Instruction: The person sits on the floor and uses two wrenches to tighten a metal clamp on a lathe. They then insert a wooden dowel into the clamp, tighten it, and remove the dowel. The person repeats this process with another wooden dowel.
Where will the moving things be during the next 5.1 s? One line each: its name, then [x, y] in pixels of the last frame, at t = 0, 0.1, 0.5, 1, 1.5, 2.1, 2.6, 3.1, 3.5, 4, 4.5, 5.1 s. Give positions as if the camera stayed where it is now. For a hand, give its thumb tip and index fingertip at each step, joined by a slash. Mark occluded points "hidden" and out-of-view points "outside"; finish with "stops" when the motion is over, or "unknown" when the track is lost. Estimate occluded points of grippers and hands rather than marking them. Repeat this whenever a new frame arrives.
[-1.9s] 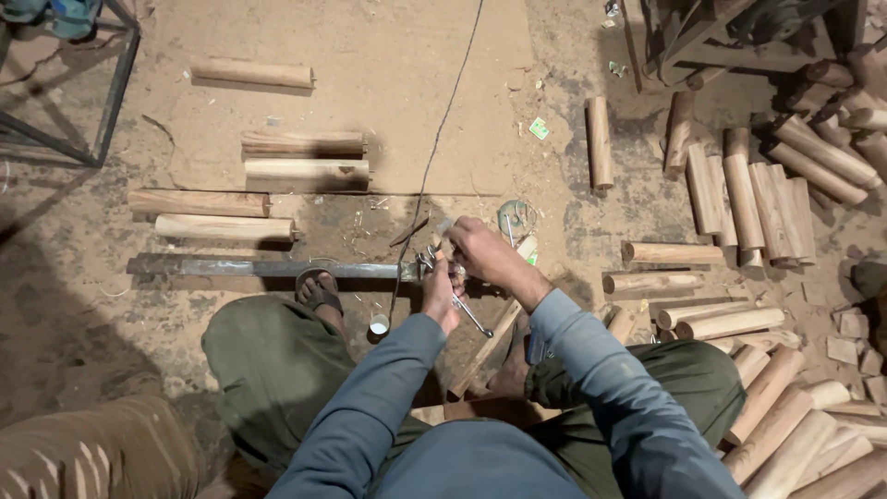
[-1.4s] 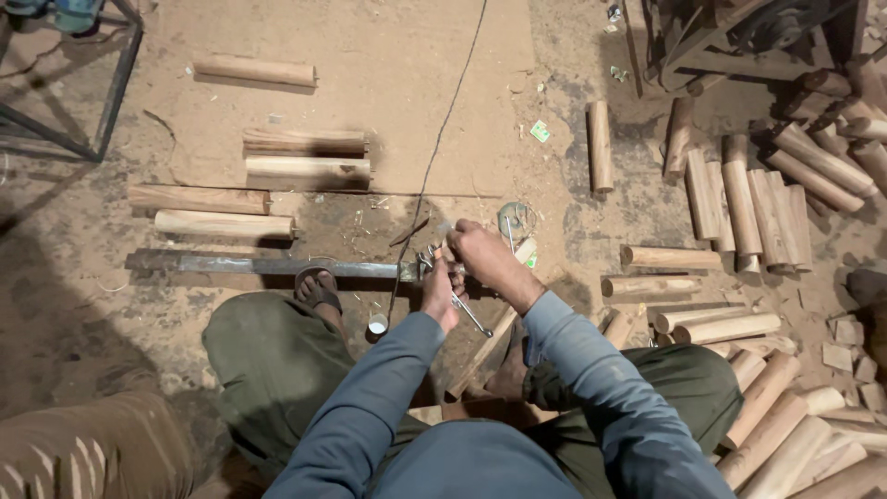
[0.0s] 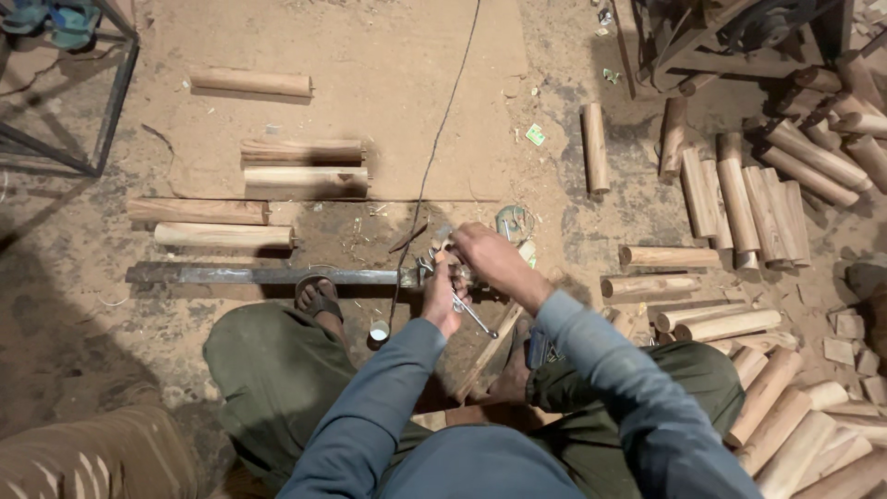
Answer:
silver ring wrench: [460, 301] [460, 295] [473, 288] [450, 301] [493, 280] [434, 286] [493, 240] [451, 289] [496, 252] [436, 243] [488, 290] [479, 295]
silver open-end wrench: [431, 265] [431, 265] [409, 257] [436, 248] [397, 227] [341, 215] [365, 215] [353, 222] [391, 217] [377, 216] [442, 245] [467, 260]
left hand: [444, 258]/[454, 273] [440, 255]/[451, 270] [425, 241]/[429, 258] [449, 244]/[446, 258] [413, 219]/[417, 229] [358, 198]/[365, 210] [382, 203]/[390, 213] [373, 208]/[382, 217] [413, 211]/[412, 220] [400, 205]/[401, 220] [462, 242]/[462, 251] [481, 254]/[478, 265]
right hand: [460, 256]/[457, 244] [461, 263]/[465, 251] [474, 294]/[466, 298] [454, 304]/[453, 305] [508, 286]/[507, 287] [404, 333]/[396, 324] [525, 205]/[535, 206] [427, 346]/[422, 342] [504, 277]/[514, 256] [424, 271]/[419, 263] [506, 313]/[487, 303] [487, 324]/[476, 311]

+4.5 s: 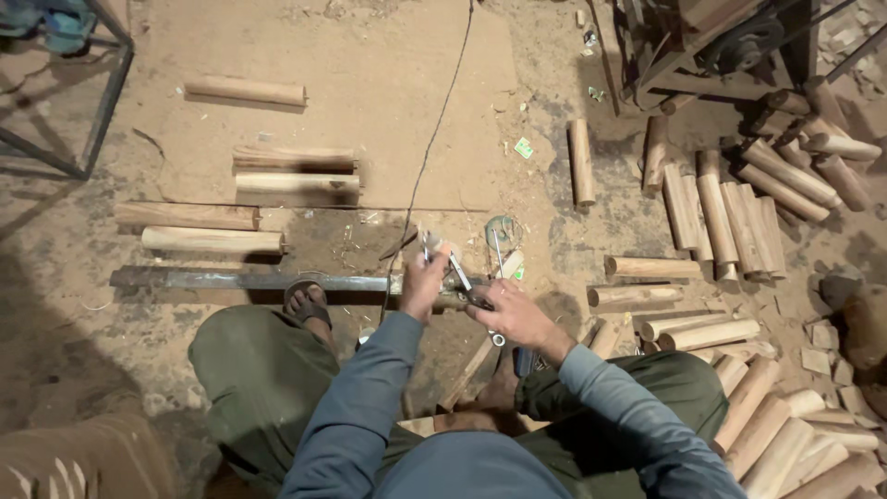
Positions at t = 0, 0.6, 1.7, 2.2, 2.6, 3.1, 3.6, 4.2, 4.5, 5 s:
silver ring wrench: [471, 294] [462, 298] [434, 297] [436, 297] [436, 298] [436, 298] [438, 300] [439, 300] [437, 303] [401, 247]
silver open-end wrench: [425, 249] [450, 264] [421, 269] [421, 266] [421, 265] [420, 264] [421, 265] [427, 269] [419, 268] [400, 243]
left hand: [445, 247]/[446, 255] [464, 258]/[462, 269] [431, 253]/[433, 270] [431, 253]/[435, 269] [431, 251]/[436, 270] [431, 252]/[436, 270] [433, 254]/[438, 270] [431, 255]/[444, 270] [428, 255]/[433, 271] [416, 235]/[412, 253]
right hand: [489, 316]/[470, 306] [471, 327]/[459, 314] [447, 258]/[450, 246] [442, 260]/[442, 245] [447, 257]/[444, 248] [446, 258]/[443, 247] [447, 258]/[441, 247] [448, 266]/[444, 256] [498, 253]/[498, 246] [490, 248]/[499, 244]

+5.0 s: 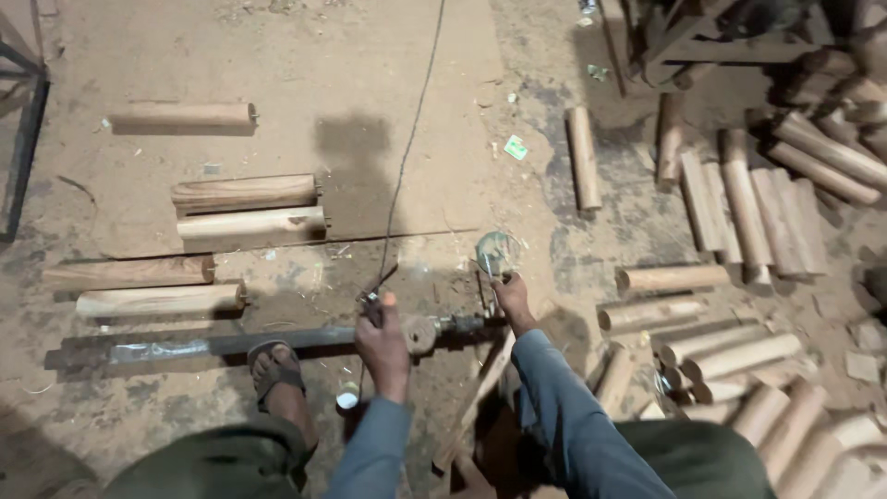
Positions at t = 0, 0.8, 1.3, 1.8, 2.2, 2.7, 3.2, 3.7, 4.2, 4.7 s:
silver ring wrench: [373, 308] [388, 302] [388, 308] [393, 296] [385, 278] outside [391, 498] [398, 469] [404, 456] [385, 463]
silver open-end wrench: [371, 304] [385, 298] [386, 304] [391, 292] [385, 271] [398, 343] [410, 413] [421, 482] [408, 457] [385, 459]
wooden dowel with screw: [419, 333] [419, 333] [419, 333] [419, 333] [419, 333] [386, 302] [208, 235] [203, 259] stops
wooden dowel: [613, 381] [613, 381] [613, 381] [613, 381] [613, 381] [613, 381] [613, 381] [613, 381] [613, 381] [648, 412]
thin metal clamp handle: [495, 284] [503, 344] [501, 356] [523, 304] [519, 336] [514, 374] stops
left hand: [390, 294]/[388, 311] [407, 293]/[397, 299] [405, 296]/[398, 302] [412, 286]/[403, 291] [409, 279]/[405, 275] outside outside [424, 482]/[430, 479] [385, 456]/[396, 441] [372, 477]/[362, 462]
right hand: [489, 273]/[499, 267] [511, 356]/[506, 362] [495, 316]/[498, 321] [530, 285]/[520, 291] [451, 356]/[467, 324] [365, 315]/[365, 270] [204, 238]/[218, 210] [810, 447]/[811, 443] outside [605, 437]/[611, 440]

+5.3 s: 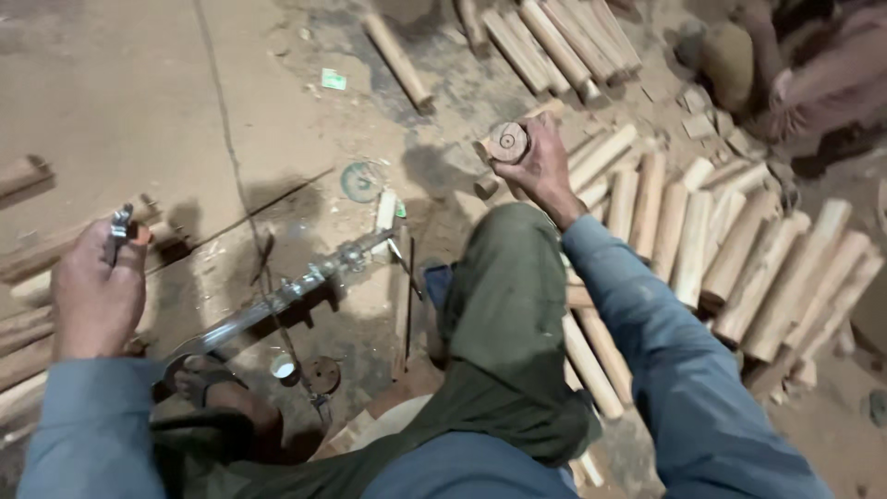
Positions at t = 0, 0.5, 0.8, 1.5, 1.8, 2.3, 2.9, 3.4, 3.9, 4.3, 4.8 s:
silver ring wrench: [118, 236] [52, 270] [57, 241] outside [1, 198] [26, 197] [236, 264] [243, 278] [220, 285] stops
silver open-end wrench: [121, 226] [7, 237] [47, 227] outside outside [13, 184] [265, 231] [269, 249] [247, 261] [252, 268] [249, 261]
wooden dowel: [502, 146] [319, 241] [285, 276] [298, 257] [344, 265] [316, 216] [320, 244] [324, 267] [282, 269] stops
thin metal clamp handle: [405, 268] [405, 268] [405, 268] [405, 268] [405, 268] [405, 268] [405, 268] [405, 268] [402, 261] [394, 248] [395, 251]
left hand: [137, 236]/[135, 242] [40, 223]/[78, 244] [73, 221]/[104, 243] outside/[44, 243] [8, 191]/[52, 210] [11, 191]/[68, 195] [289, 253]/[256, 226] [297, 272]/[267, 246] [283, 273]/[242, 241] stops
right hand: [495, 167]/[514, 132] [317, 242]/[325, 202] [270, 284]/[270, 240] [315, 306]/[313, 272] [333, 274]/[302, 267] [287, 291]/[271, 287] [297, 278]/[291, 279] [329, 321]/[325, 315] [378, 240]/[386, 238] [367, 223]/[378, 226] [391, 220]/[395, 230]

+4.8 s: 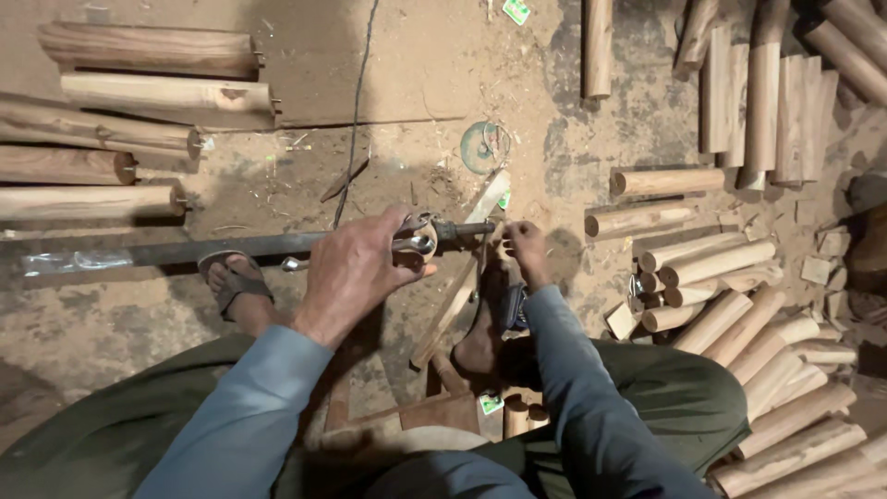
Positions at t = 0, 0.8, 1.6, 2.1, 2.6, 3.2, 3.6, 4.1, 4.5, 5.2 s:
silver ring wrench: [360, 254] [368, 242] [388, 255] [390, 244] [391, 246] [390, 239] [390, 244] [391, 243] [390, 243] [387, 233]
silver open-end wrench: [403, 243] [414, 225] [434, 235] [439, 225] [429, 228] [427, 226] [429, 232] [429, 230] [426, 230] [423, 220]
wooden dowel: [414, 241] [416, 251] [415, 293] [412, 272] [415, 252] [415, 236] [414, 241] [413, 240] [408, 238] [405, 235]
thin metal clamp handle: [488, 247] [489, 254] [490, 279] [490, 299] [491, 251] [495, 188] [490, 231] [495, 195] [487, 188] [487, 234]
left hand: [432, 274]/[405, 217] [436, 263]/[415, 208] [441, 265]/[431, 231] [436, 242]/[424, 227] [422, 234]/[421, 229] [410, 233]/[414, 229] [413, 234]/[415, 227] [414, 235]/[413, 232] [409, 233]/[411, 229] [406, 229]/[412, 219]
right hand: [508, 219]/[502, 228] [465, 271]/[480, 246] [411, 294]/[405, 261] [406, 276]/[410, 247] [470, 265]/[494, 249] [485, 175]/[488, 179] [483, 235]/[481, 232] [489, 185]/[489, 186] [481, 180]/[479, 173] [485, 269]/[486, 259]

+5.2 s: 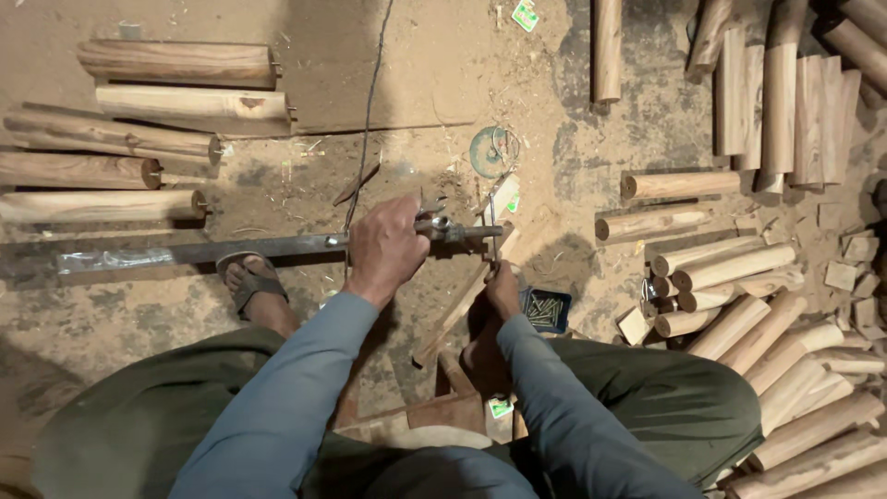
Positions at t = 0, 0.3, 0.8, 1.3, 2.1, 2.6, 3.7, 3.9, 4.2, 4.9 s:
silver ring wrench: [388, 231] [392, 235] [389, 240] [390, 233] [393, 232] [395, 229] [465, 320] [455, 348] [430, 388] [422, 382]
silver open-end wrench: [423, 219] [428, 222] [424, 224] [422, 217] [426, 221] [436, 205] [462, 272] [447, 295] [413, 347] [413, 335]
wooden dowel: [403, 233] [408, 236] [408, 241] [411, 235] [409, 226] [416, 229] [423, 258] stops
thin metal clamp handle: [493, 233] [499, 246] [506, 269] [521, 241] [497, 181] [521, 194] stops
small metal screw: hidden hidden hidden hidden hidden hidden hidden [541, 288] [473, 386] [475, 358]
left hand: [406, 228]/[412, 218] [420, 230]/[417, 222] [414, 225]/[416, 216] [415, 222]/[415, 213] [421, 231]/[418, 224] [428, 224]/[427, 211] [494, 281]/[499, 293] [474, 299]/[482, 308] [443, 341]/[447, 341] [449, 339]/[446, 340]
right hand: [494, 268]/[496, 259] [502, 268]/[505, 266] [513, 290]/[517, 284] [535, 233]/[527, 236] [503, 133]/[503, 144] [554, 292]/[548, 306] [571, 238]/[571, 242] [547, 291]/[546, 275] [503, 391]/[491, 390] [490, 368]/[493, 364]

